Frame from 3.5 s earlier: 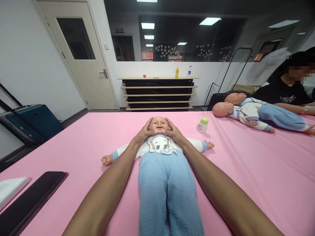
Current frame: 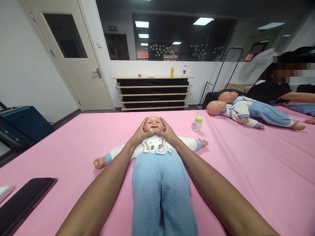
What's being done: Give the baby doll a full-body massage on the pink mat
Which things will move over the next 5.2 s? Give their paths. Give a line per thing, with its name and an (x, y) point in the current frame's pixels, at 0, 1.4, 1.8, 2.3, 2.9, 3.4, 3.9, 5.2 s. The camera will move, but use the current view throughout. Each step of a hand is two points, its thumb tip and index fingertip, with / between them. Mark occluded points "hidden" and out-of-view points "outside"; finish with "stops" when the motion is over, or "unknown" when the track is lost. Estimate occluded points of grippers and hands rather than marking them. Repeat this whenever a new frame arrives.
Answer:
left hand: (154, 131)/(148, 117) (154, 131)/(148, 117) (154, 131)/(148, 117) (151, 128)/(148, 118) (153, 131)/(149, 117) (154, 133)/(148, 117) (142, 122)/(144, 122) (148, 128)/(145, 116)
right hand: (156, 131)/(162, 117) (156, 128)/(162, 117) (155, 132)/(162, 117) (159, 126)/(162, 117) (158, 127)/(162, 117) (157, 128)/(162, 117) (173, 119)/(170, 120) (166, 137)/(164, 140)

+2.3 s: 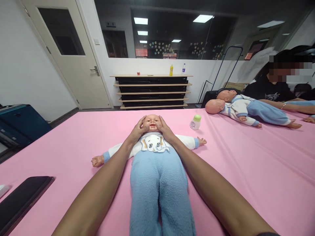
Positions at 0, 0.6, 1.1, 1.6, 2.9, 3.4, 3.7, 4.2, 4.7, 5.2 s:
left hand: (150, 126)/(147, 116) (152, 129)/(147, 116) (153, 132)/(147, 116) (141, 121)/(143, 121) (146, 127)/(144, 114) unknown
right hand: (157, 124)/(160, 116) (156, 125)/(160, 116) (155, 126)/(161, 116) (171, 118)/(169, 119) (165, 135)/(162, 138) unknown

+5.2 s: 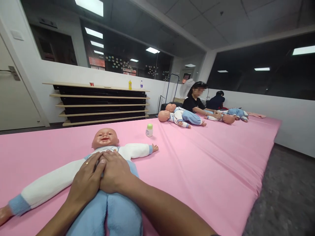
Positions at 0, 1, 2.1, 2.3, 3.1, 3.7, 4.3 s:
left hand: (104, 162)/(106, 153) (102, 167)/(105, 156) (99, 168)/(102, 156) (99, 171)/(101, 157) (99, 171)/(104, 157) (97, 173)/(99, 158) (99, 177)/(105, 161)
right hand: (97, 173)/(98, 155) (97, 174)/(101, 156) (100, 177)/(99, 159) (103, 174)/(100, 158) (98, 183)/(93, 164) (100, 171)/(106, 154) (98, 177)/(97, 161)

